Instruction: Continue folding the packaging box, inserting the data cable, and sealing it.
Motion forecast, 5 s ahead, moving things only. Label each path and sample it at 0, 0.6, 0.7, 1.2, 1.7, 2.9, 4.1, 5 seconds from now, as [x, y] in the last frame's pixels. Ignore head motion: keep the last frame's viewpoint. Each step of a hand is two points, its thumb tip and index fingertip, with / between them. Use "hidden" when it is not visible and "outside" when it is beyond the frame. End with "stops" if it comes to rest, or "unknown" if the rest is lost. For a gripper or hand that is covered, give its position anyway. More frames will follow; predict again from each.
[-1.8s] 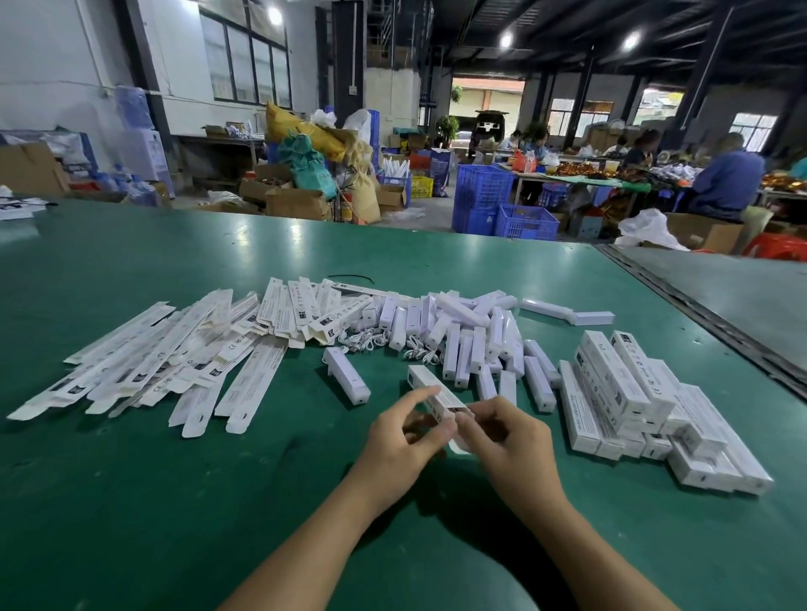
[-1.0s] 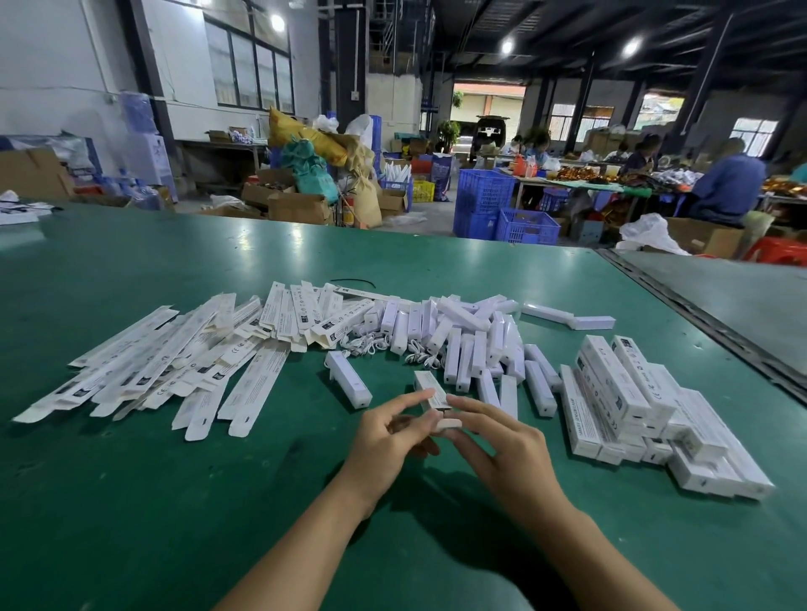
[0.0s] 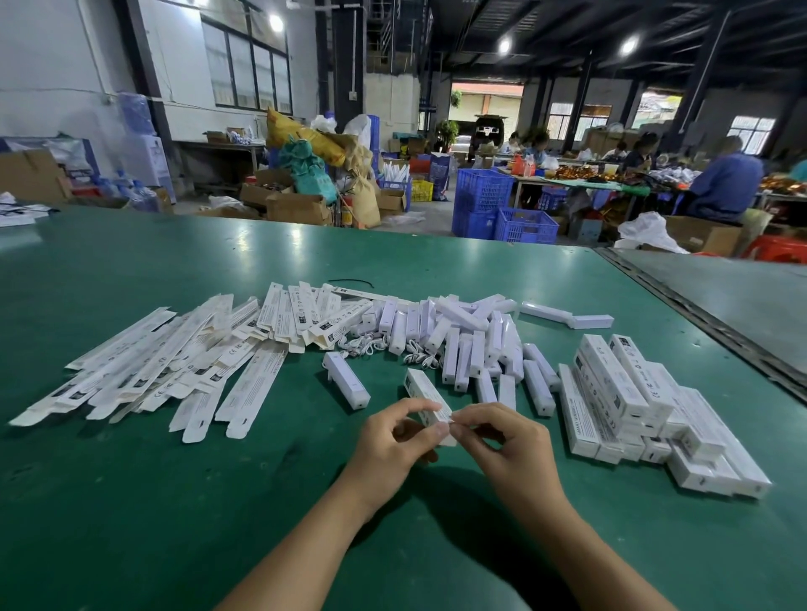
long white packaging box: [429, 401] [432, 364] [477, 348] [571, 385] [574, 391] [592, 397] stops
white LED light bar: [345, 379] [345, 379] [345, 379] [345, 379] [342, 378] [409, 385] [457, 434] [453, 432]
long white packaging box: [257, 389] [257, 389] [257, 389] [257, 389] [257, 389] [257, 389] [321, 387] [484, 410]
left hand: [447, 426]/[446, 408] [444, 449]/[461, 386] [436, 434]/[444, 378] [381, 416]/[359, 370] [381, 417]/[364, 387] [393, 397]/[376, 405] [328, 404]/[323, 399] [466, 455]/[455, 427]
right hand: [453, 431]/[452, 425] [466, 412]/[467, 394] [502, 400]/[506, 380] [584, 407]/[584, 419] [581, 412]/[584, 435] [478, 419]/[488, 373] [462, 442]/[453, 436] [492, 401]/[472, 381]

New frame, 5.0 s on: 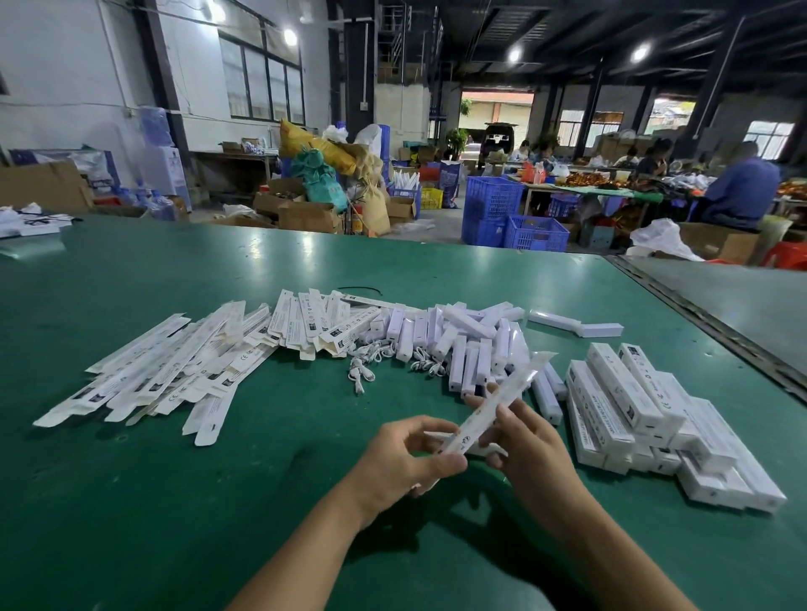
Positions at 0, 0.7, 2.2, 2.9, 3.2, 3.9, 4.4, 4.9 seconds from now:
long white packaging box: [487, 417] [481, 445] [438, 394] [435, 398] [433, 396] [446, 385] [470, 423] [456, 422]
left hand: [469, 462]/[460, 434] [463, 467]/[469, 460] [458, 437]/[444, 415] [451, 428]/[447, 410] [453, 427]/[446, 406] [464, 435]/[457, 413] [443, 430]/[448, 425] [458, 438]/[455, 402]
right hand: [496, 408]/[477, 389] [513, 403]/[498, 401] [464, 437]/[463, 436] [458, 441]/[458, 422] [461, 440]/[458, 428] [462, 439]/[468, 409] [478, 451]/[466, 417] [459, 451]/[456, 394]

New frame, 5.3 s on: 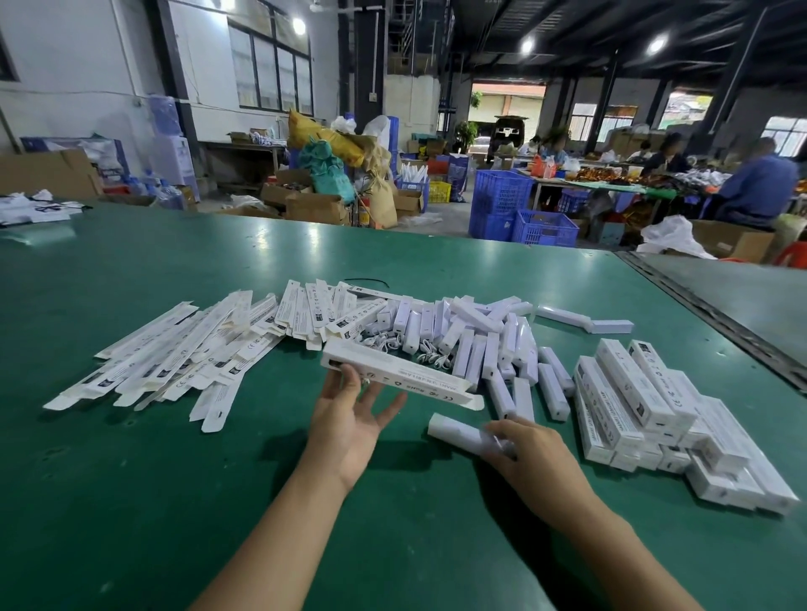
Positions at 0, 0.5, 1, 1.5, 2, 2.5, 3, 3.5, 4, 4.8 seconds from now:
white LED light bar: [469, 437] [483, 409] [469, 427] [463, 429] [463, 418] [461, 416] hidden hidden hidden hidden
long white packaging box: [397, 372] [354, 374] [360, 375] [372, 363] [373, 367] [399, 378] [403, 381] [348, 356] [337, 356] [338, 356]
left hand: [358, 366]/[363, 365] [317, 370]/[319, 352] [329, 368]/[332, 351] [381, 385]/[379, 364] [388, 391]/[383, 359] [410, 399]/[408, 365] [414, 397]/[416, 370] [366, 375]/[354, 349] [358, 372]/[346, 355] [359, 372]/[348, 350]
right hand: [482, 442]/[478, 431] [494, 420]/[489, 409] [478, 429]/[473, 426] [477, 429]/[469, 426] [479, 424]/[471, 422] [485, 417]/[478, 404] [487, 405]/[466, 385] [429, 394]/[429, 381] [436, 350]/[473, 338] [442, 348]/[436, 340]

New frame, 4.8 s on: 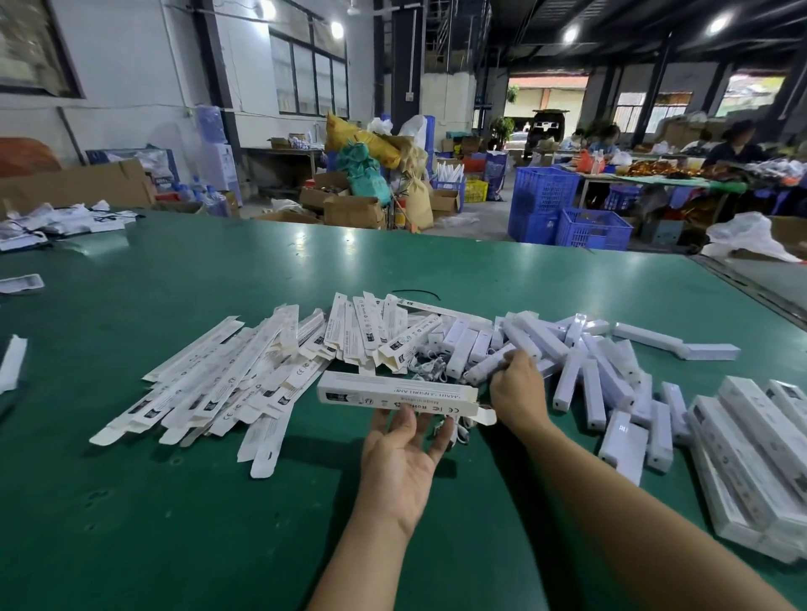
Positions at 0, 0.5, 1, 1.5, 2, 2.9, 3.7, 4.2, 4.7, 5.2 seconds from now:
long white packaging box: [400, 394] [405, 394] [398, 395] [399, 395] [403, 395] [393, 392] [370, 402] [391, 413] [393, 411] [397, 399]
coiled white data cable: hidden hidden hidden hidden hidden hidden [489, 448] [514, 467] [510, 491] [486, 475]
bunch of white data cables: [439, 374] [439, 374] [450, 404] [455, 391] [453, 392] [453, 411] [481, 502] [517, 543] stops
white LED light bar: [633, 455] [633, 455] [633, 455] [633, 455] [633, 455] [633, 455] [594, 481] stops
white LED light bar: [615, 438] [615, 438] [615, 438] [615, 438] [615, 438] [615, 438] [602, 502] stops
left hand: [425, 416]/[410, 387] [426, 418]/[412, 387] [422, 410]/[410, 383] [419, 410]/[410, 398] [425, 415]/[413, 401] [409, 412]/[401, 386] [366, 407]/[383, 390] [388, 409]/[400, 397] [390, 410]/[403, 394] [397, 405]/[404, 384]
right hand: [509, 377]/[501, 367] [471, 359]/[477, 364] [421, 379]/[421, 343] [467, 360]/[484, 378] [443, 353]/[470, 350] [402, 390]/[403, 360] [455, 439]/[458, 434] [518, 446]/[506, 443] [505, 463]/[496, 476] [478, 484]/[491, 446]

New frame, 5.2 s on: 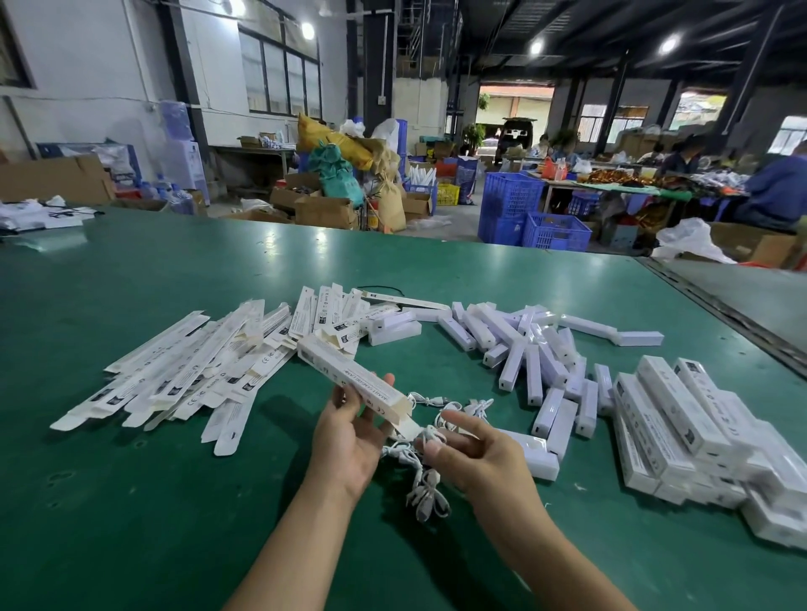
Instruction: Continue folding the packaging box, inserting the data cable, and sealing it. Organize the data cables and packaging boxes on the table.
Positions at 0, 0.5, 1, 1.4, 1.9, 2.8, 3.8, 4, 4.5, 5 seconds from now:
long white packaging box: [356, 380] [378, 375] [382, 374] [397, 378] [435, 381] [429, 396] [441, 395] [441, 385] [516, 365] [650, 389]
coiled white data cable: [431, 441] [441, 427] [444, 424] hidden hidden hidden hidden hidden hidden hidden
left hand: [356, 386]/[362, 367] [387, 393]/[386, 361] [392, 393]/[388, 365] [402, 396]/[407, 372] [449, 416]/[432, 359] [434, 410]/[444, 388] [453, 423]/[458, 409] [457, 421]/[463, 402] [448, 440]/[453, 388] [425, 437]/[430, 400]
right hand: [424, 449]/[437, 417] [435, 433]/[451, 423] [444, 435]/[445, 425] [442, 431]/[448, 427] [459, 421]/[470, 438] [438, 442]/[433, 421] [448, 429]/[461, 418] [455, 426]/[453, 412] [537, 401]/[540, 394] [651, 413]/[653, 411]

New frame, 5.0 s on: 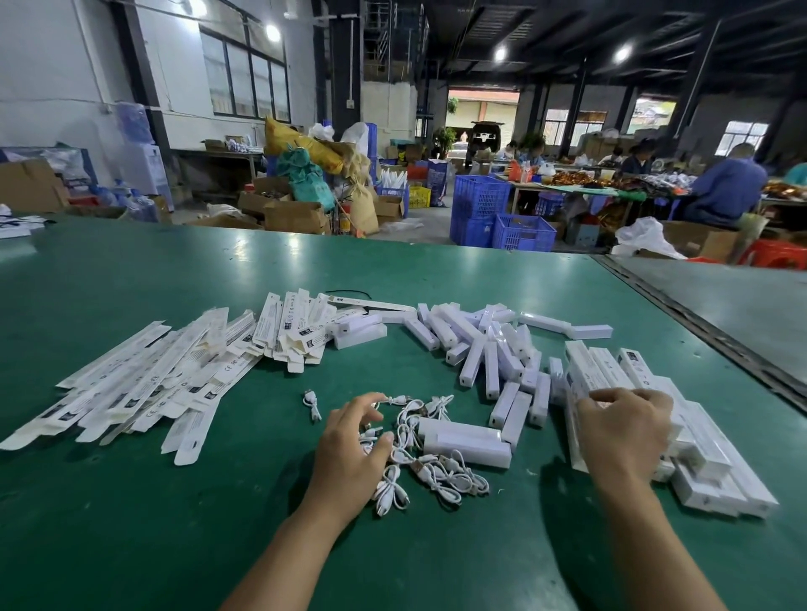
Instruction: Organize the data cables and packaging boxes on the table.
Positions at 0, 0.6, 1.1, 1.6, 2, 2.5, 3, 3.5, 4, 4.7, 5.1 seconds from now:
long white packaging box: hidden hidden hidden [244, 360] [273, 336] [440, 373] [443, 384] [393, 438] [421, 400] [405, 390] [405, 394]
left hand: [386, 435]/[390, 399] [358, 432]/[357, 414] [276, 374]/[254, 345] [253, 375]/[245, 372] [307, 380]/[306, 390] [446, 429]/[435, 445] [445, 435]/[442, 417] [370, 393]/[380, 387] [414, 412]/[367, 362] [438, 443]/[420, 394] [432, 443]/[423, 408]
right hand: [593, 400]/[596, 398] [472, 419]/[470, 413] [442, 432]/[443, 431] [444, 429]/[437, 425] [440, 437]/[436, 431] [442, 396]/[407, 419] [464, 404]/[431, 432] [415, 457]/[407, 447] [447, 423]/[442, 419] [456, 443]/[431, 433] [433, 450]/[439, 441]

